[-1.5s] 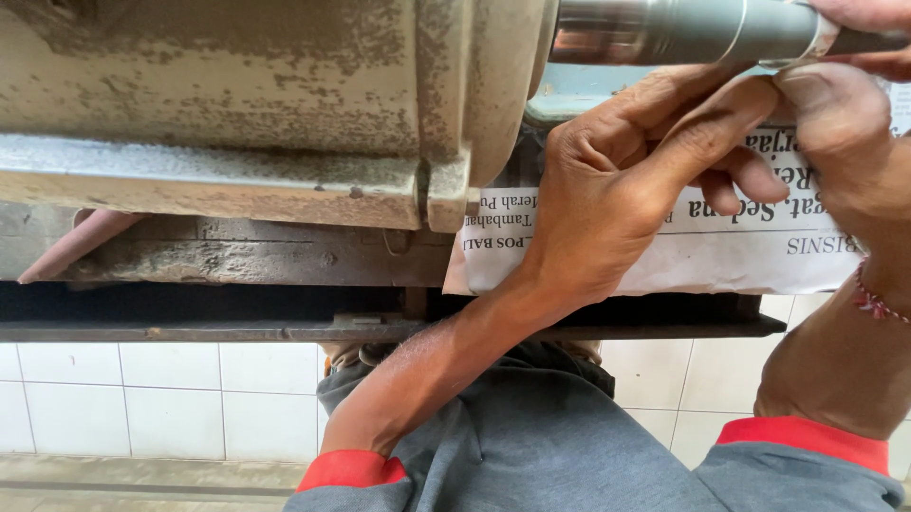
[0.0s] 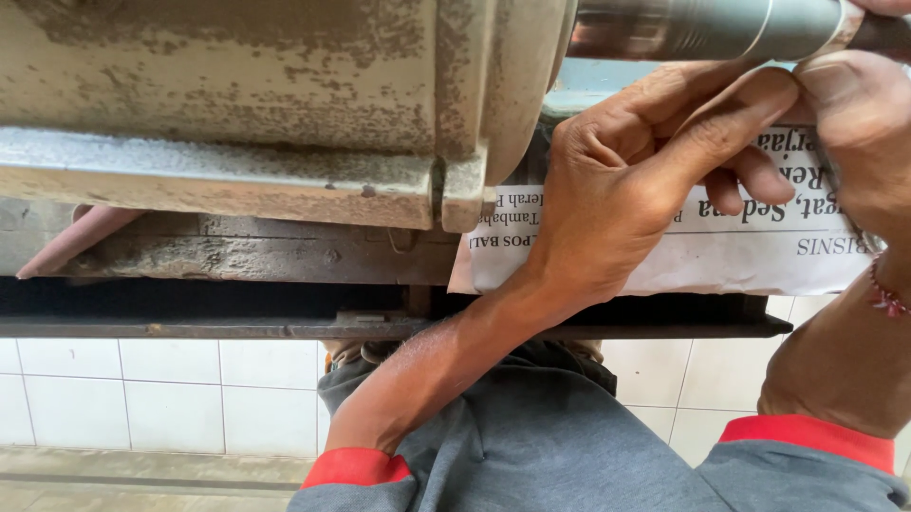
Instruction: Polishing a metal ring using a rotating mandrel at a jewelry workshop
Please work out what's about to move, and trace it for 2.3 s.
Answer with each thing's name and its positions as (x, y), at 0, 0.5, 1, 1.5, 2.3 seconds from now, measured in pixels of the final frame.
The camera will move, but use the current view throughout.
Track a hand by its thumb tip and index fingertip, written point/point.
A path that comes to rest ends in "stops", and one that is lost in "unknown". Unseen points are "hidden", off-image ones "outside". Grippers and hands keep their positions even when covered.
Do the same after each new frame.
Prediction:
left hand: (763, 105)/(789, 69) (766, 110)/(785, 68) (769, 112)/(781, 70) (765, 110)/(771, 70) (757, 112)/(764, 64)
right hand: (782, 39)/(740, 98) (796, 66)/(722, 152) (775, 49)/(704, 122) (811, 49)/(676, 119) (790, 65)/(683, 119)

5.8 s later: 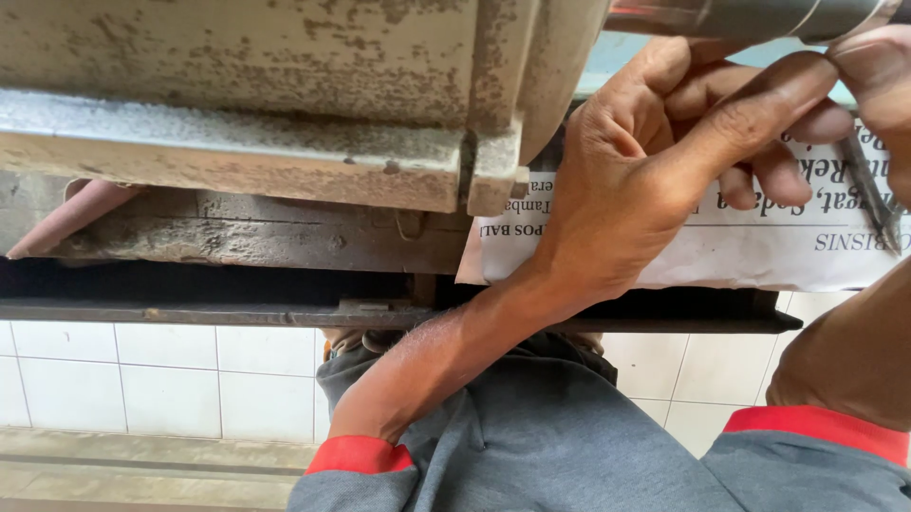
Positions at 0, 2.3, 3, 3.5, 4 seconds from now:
silver metal ring: (878, 16) (851, 31) (884, 30) outside outside
left hand: (797, 91)/(803, 48) (810, 85)/(804, 57) (814, 100)/(821, 58) (884, 174)/(907, 120) outside

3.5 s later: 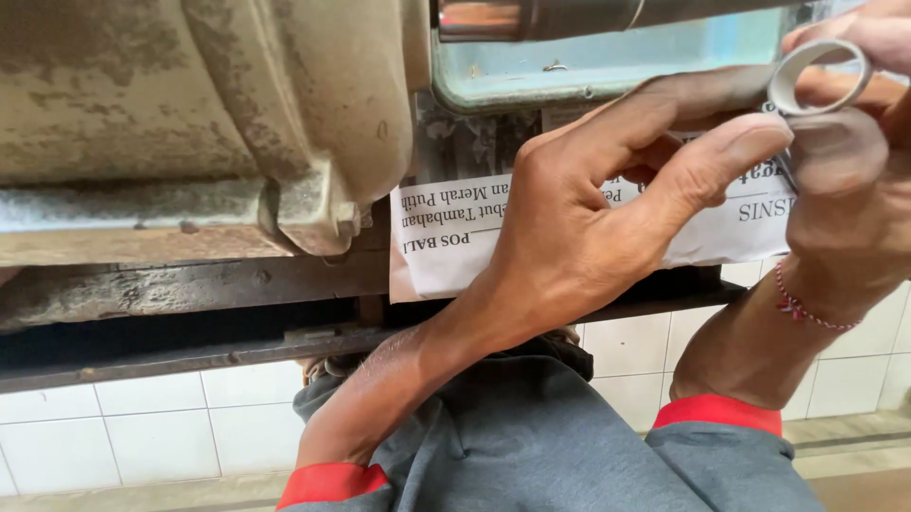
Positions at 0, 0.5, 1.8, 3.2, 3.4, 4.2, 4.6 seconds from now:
silver metal ring: (820, 78) (827, 107) (790, 77) (820, 20) (823, 10) (769, 2) outside
left hand: (761, 146)/(781, 89) (795, 144)/(811, 68) (745, 123)/(762, 40) (727, 78)/(757, 31) (722, 69)/(745, 28) (689, 79)/(693, 36) (679, 77)/(684, 44)
right hand: (826, 93)/(804, 87) (822, 107)/(870, 98) (780, 103)/(833, 47) (825, 57)/(819, 23) (816, 40)/(799, 59) (765, 4)/(738, 39) (751, 13)/(735, 32)

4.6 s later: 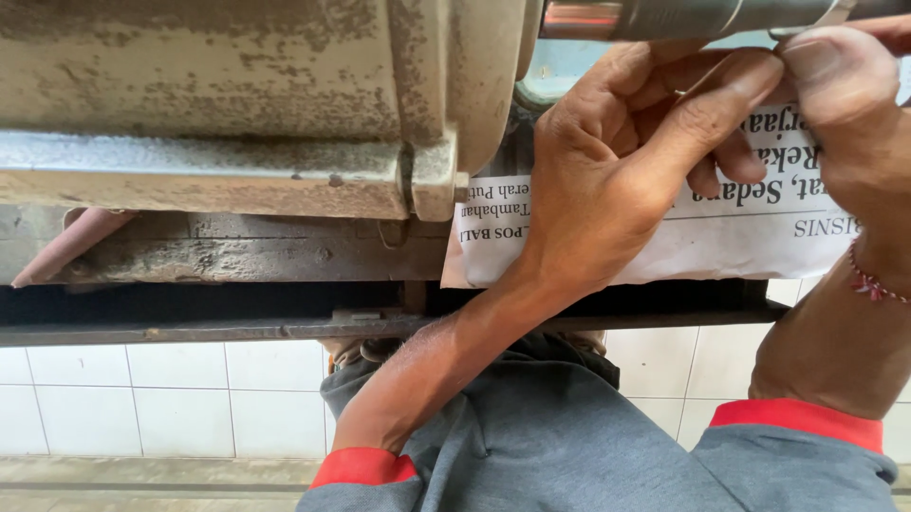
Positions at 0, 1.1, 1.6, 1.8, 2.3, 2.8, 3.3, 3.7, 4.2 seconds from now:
silver metal ring: (834, 14) (817, 12) (810, 16) (811, 17) (825, 17) (824, 13) (827, 2) (817, 1) outside
left hand: (752, 83)/(756, 54) (735, 82)/(740, 50) (737, 82)/(739, 47) (739, 85)/(742, 48) (758, 83)/(752, 54) (770, 78)/(755, 51) (794, 68)/(775, 53) (792, 78)/(759, 50) (778, 75)/(753, 45)
right hand: (819, 31)/(799, 49) (768, 33)/(702, 135) (760, 34)/(728, 159) (736, 59)/(730, 159) (737, 74)/(753, 162) (720, 73)/(705, 133) (710, 100)/(705, 148) (727, 89)/(660, 104) (710, 88)/(663, 118)

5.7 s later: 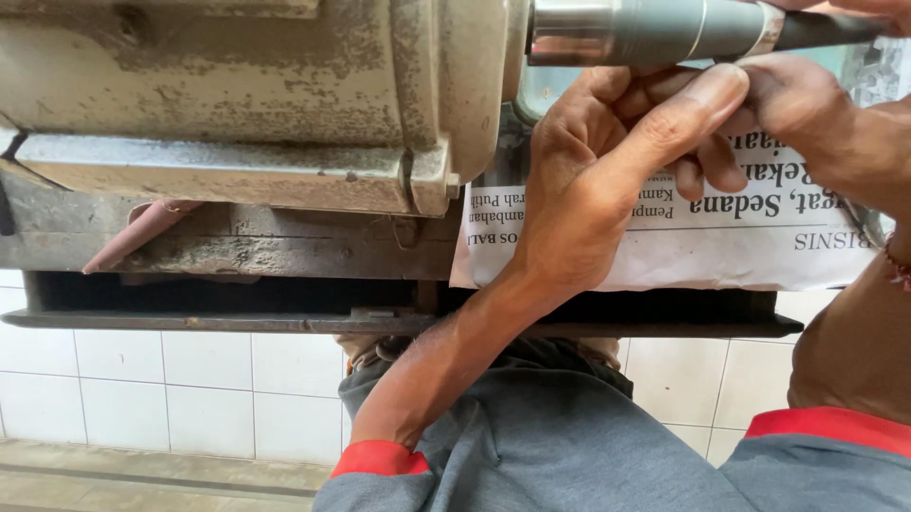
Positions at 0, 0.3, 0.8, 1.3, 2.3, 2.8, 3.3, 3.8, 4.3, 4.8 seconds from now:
silver metal ring: (767, 30) (769, 27) (764, 27) (764, 26) (758, 34) (755, 36) (758, 40) (754, 46) (749, 49) (743, 50)
left hand: (725, 91)/(733, 75) (720, 93)/(725, 85) (714, 94)/(715, 83) (714, 89)/(722, 70) (707, 94)/(721, 72) (706, 95)/(718, 71) (706, 96)/(721, 68) (700, 100)/(708, 75) (716, 103)/(714, 68) (712, 99)/(716, 75)
right hand: (719, 137)/(702, 167) (707, 112)/(673, 141) (731, 135)/(693, 161) (707, 115)/(700, 164) (704, 116)/(691, 155) (709, 94)/(725, 150) (707, 103)/(688, 157) (703, 103)/(687, 150) (707, 111)/(690, 157) (699, 111)/(668, 152)

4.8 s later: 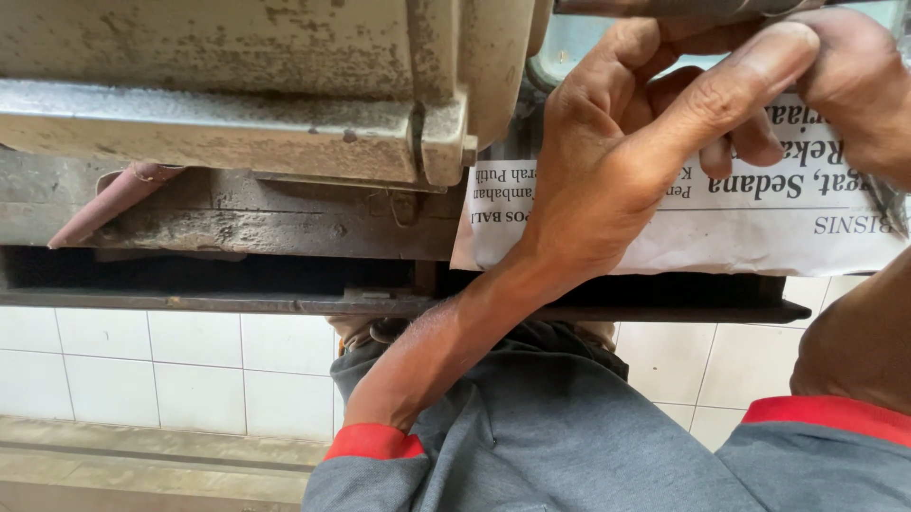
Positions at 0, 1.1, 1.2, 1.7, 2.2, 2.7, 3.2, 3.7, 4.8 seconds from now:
silver metal ring: (797, 7) hidden hidden hidden outside outside outside outside (883, 93)
left hand: (778, 57)/(770, 33) (781, 58)/(780, 22) (780, 61)/(780, 25) (783, 57)/(779, 30) (895, 126)/outside (871, 155)/(905, 57) (830, 130)/outside (837, 119)/outside (850, 132)/(872, 51)
right hand: (732, 81)/(691, 128) (711, 97)/(614, 106) (710, 98)/(614, 107) (717, 99)/(618, 117) outside outside outside outside (903, 107)/outside

